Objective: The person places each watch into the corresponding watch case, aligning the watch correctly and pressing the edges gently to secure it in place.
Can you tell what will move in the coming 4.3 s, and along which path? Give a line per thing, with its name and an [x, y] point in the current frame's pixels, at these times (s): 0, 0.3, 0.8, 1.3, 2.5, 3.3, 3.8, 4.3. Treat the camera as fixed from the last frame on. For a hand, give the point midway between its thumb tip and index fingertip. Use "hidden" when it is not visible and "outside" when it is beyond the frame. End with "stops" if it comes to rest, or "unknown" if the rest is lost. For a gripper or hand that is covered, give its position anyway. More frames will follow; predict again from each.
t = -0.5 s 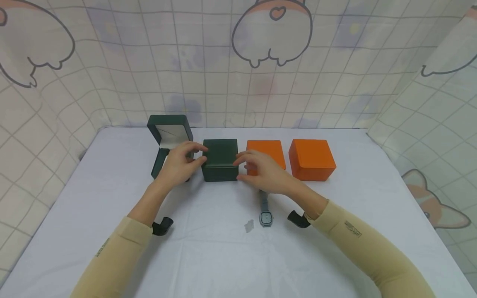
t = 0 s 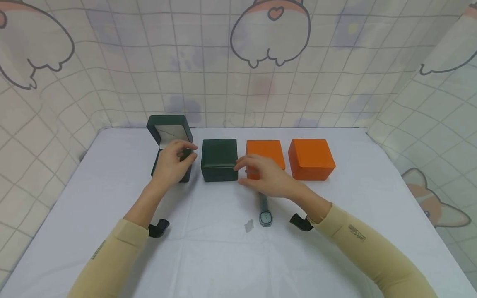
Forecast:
left hand: [197, 152] [194, 152] [188, 154] [184, 157] [177, 163] stops
right hand: [237, 175] [239, 178] [245, 182] [255, 188] [261, 198] [260, 202] [258, 206] [257, 210]

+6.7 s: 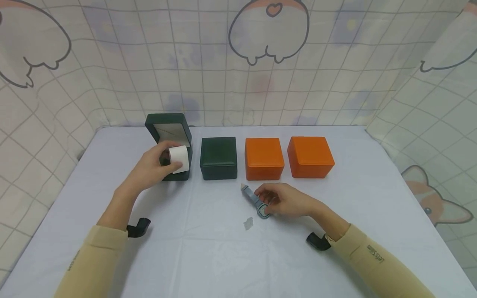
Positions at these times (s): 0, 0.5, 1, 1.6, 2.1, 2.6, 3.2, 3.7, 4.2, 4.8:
blue-gray wristwatch: [258, 204] [258, 191] [258, 192] [258, 191] [258, 190] [258, 189] [255, 188] [251, 186] [250, 186] [246, 187]
white watch cushion: [179, 159] [184, 162] [190, 165] [192, 167] [202, 174] [216, 183] [228, 188] [233, 189] stops
left hand: [182, 155] [185, 158] [190, 161] [193, 162] [203, 170] [216, 178] [227, 181] [232, 183] stops
right hand: [257, 201] [258, 191] [258, 190] [258, 189] [258, 189] [258, 188] [255, 186] [252, 185] [250, 183] [246, 184]

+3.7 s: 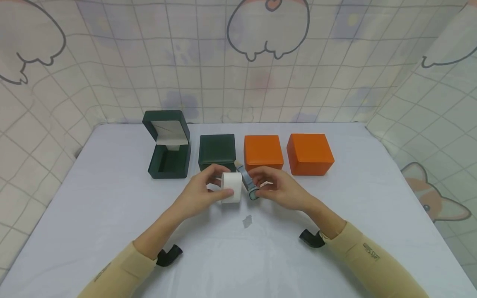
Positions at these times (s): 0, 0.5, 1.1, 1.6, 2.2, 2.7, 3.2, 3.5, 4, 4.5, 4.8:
right hand: [251, 184] [249, 181] [245, 182] [244, 183] [245, 185] [247, 189] stops

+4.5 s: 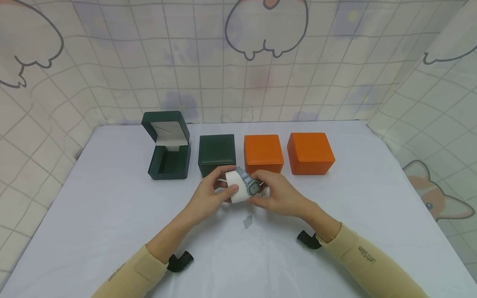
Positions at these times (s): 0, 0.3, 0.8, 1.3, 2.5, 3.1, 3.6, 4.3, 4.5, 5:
right hand: [247, 191] [248, 191] [249, 187] [246, 186] [242, 185] [242, 184] stops

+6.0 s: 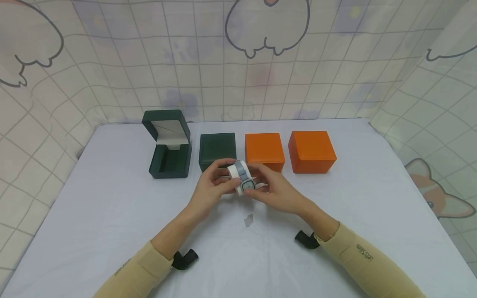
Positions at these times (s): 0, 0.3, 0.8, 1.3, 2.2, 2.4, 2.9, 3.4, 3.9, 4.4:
blue-gray wristwatch: [244, 177] [244, 178] [244, 178] [244, 180] [243, 179] [243, 179] [240, 179] [229, 169] [214, 162] [204, 161]
white watch cushion: [241, 178] [241, 178] [241, 178] [241, 179] [240, 177] [240, 176] [238, 177] [226, 168] [211, 160] [201, 158]
left hand: [236, 169] [235, 170] [236, 172] [236, 173] [237, 177] [238, 178] [236, 177] [225, 168] [210, 161] [200, 159]

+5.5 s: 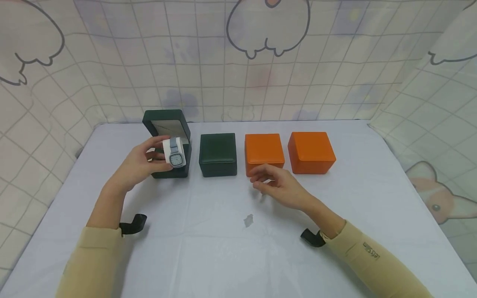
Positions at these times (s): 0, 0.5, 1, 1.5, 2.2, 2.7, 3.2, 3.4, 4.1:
left hand: [173, 152] [167, 153] [166, 152] [167, 152] [167, 155] [158, 147] [137, 121] [143, 120] [155, 115]
right hand: [251, 180] [251, 181] [251, 184] [251, 185] [250, 185] [251, 186] [242, 180] [238, 177] [237, 180]

